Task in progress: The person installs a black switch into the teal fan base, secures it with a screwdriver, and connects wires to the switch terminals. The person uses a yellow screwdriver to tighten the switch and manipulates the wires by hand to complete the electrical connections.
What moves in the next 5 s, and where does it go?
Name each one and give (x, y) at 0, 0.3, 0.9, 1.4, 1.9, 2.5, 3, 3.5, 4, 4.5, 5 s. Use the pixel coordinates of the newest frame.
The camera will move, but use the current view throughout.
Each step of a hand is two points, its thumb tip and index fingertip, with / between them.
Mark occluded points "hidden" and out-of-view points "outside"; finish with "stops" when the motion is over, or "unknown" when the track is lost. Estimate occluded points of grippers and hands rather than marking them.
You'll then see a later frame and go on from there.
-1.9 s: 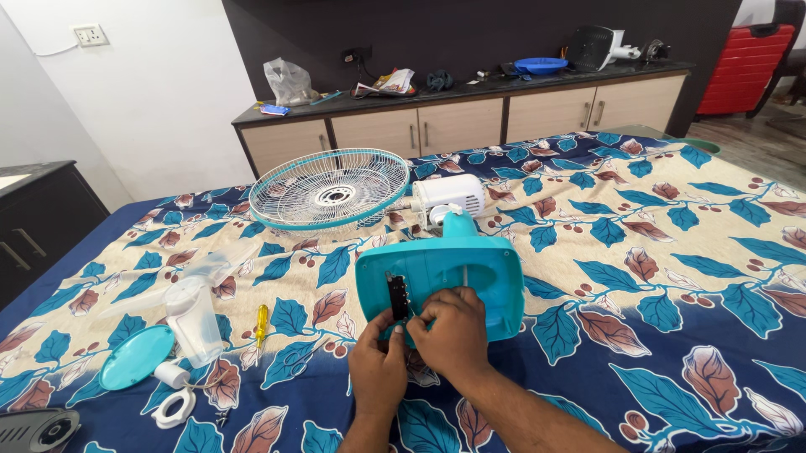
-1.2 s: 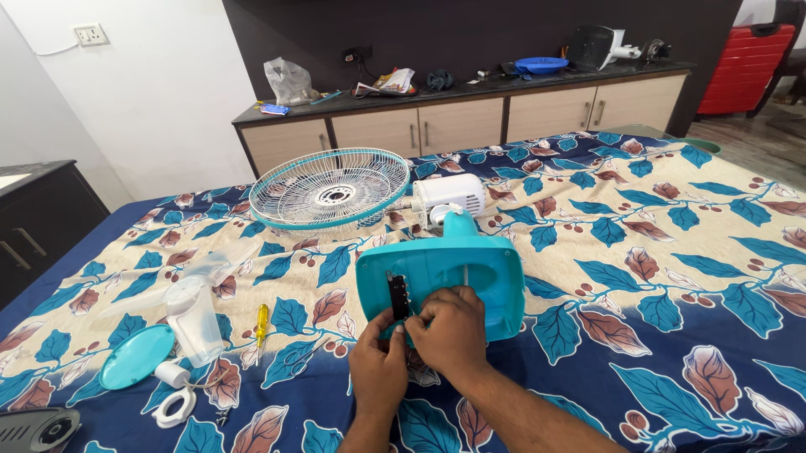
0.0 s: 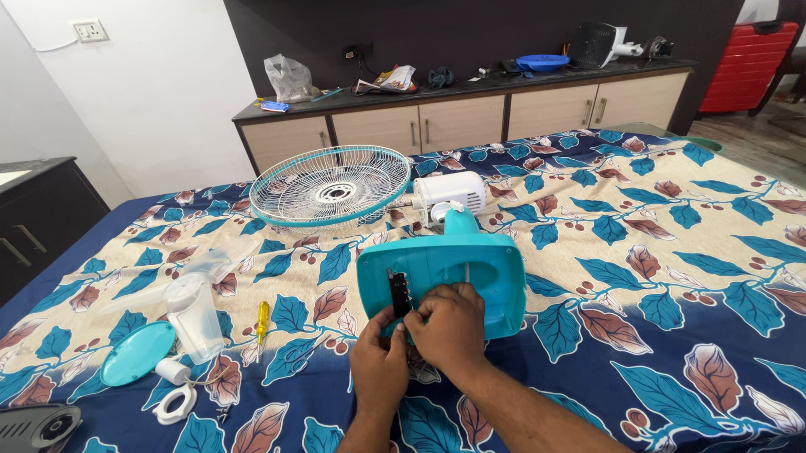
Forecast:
right hand: (412, 316)/(421, 323) (413, 316)/(419, 322) (411, 312)/(418, 320) (413, 316)/(418, 318) (414, 313)/(417, 312) (417, 309)/(422, 309) (417, 310)/(424, 315) (415, 309)/(421, 316) (416, 309)/(418, 296) (416, 309)/(418, 307) (415, 309)/(416, 309)

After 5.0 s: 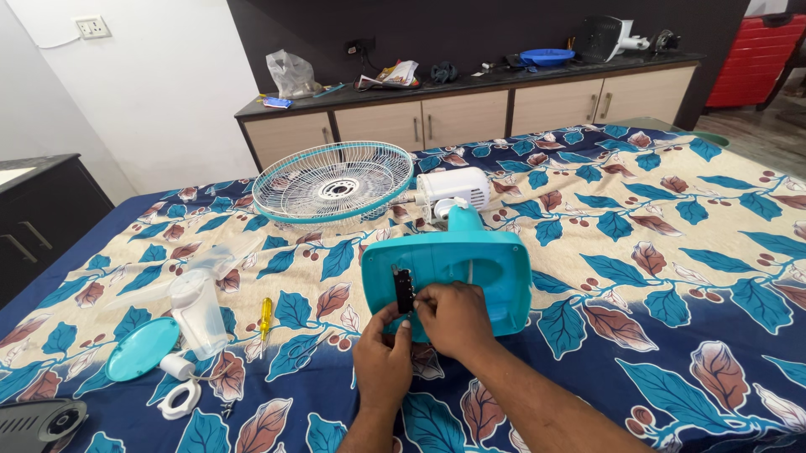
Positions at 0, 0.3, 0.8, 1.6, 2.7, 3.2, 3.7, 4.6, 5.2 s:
white cable with thin wire ends: (470, 277) (468, 278) (456, 319) (459, 318) (460, 320) (459, 319) (464, 294) (467, 283) (470, 280)
left hand: (406, 322)/(399, 306) (402, 322)/(400, 307) (377, 325)/(383, 314) (423, 390)/(420, 379) (420, 380)/(418, 372) (420, 378)/(416, 380) (384, 334)/(372, 327) (396, 330)/(372, 301) (399, 331)/(371, 302)
right hand: (417, 304)/(418, 304) (416, 304)/(416, 298) (455, 347)/(454, 340) (444, 367)/(442, 345) (434, 380)/(433, 368) (431, 386)/(430, 372) (434, 318)/(436, 312) (418, 308)/(425, 309) (416, 305)/(421, 306)

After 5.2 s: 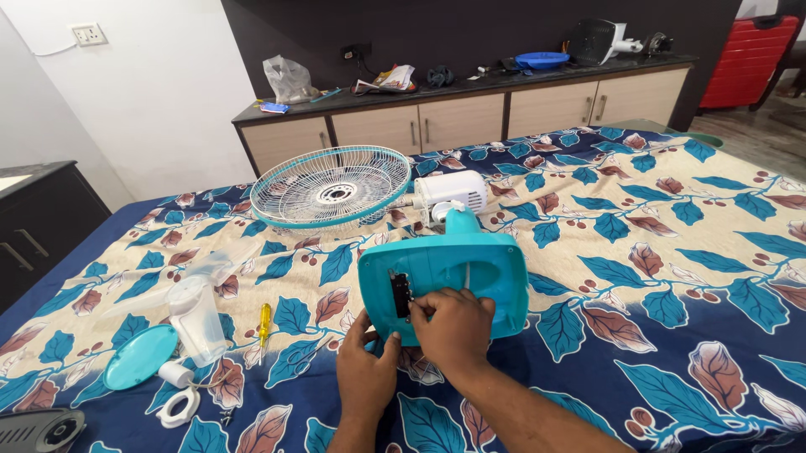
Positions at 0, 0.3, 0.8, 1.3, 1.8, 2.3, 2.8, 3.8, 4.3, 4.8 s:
white cable with thin wire ends: (467, 283) (465, 281) (463, 280) (461, 277) (465, 275) (458, 322) (454, 326) (444, 328) stops
white cylindrical capacitor with leads: (175, 374) (175, 374) (175, 374) (175, 374) (175, 374) (175, 374) (175, 374) (175, 374) (238, 384) (333, 400)
left hand: (396, 335)/(368, 306) (396, 336)/(368, 308) (397, 336)/(369, 307) (396, 335)/(369, 308) (396, 335)/(368, 308) (356, 329)/(348, 316) (408, 366)/(397, 338) (183, 401)/(181, 363) (213, 380)/(213, 371) (312, 333)/(316, 329)
right hand: (413, 308)/(418, 310) (411, 306)/(413, 304) (407, 308)/(409, 291) (405, 307)/(411, 301) (415, 317)/(415, 298) (429, 367)/(431, 361) (467, 339)/(479, 321) outside/(328, 441) outside/(332, 451) (428, 403)/(432, 394)

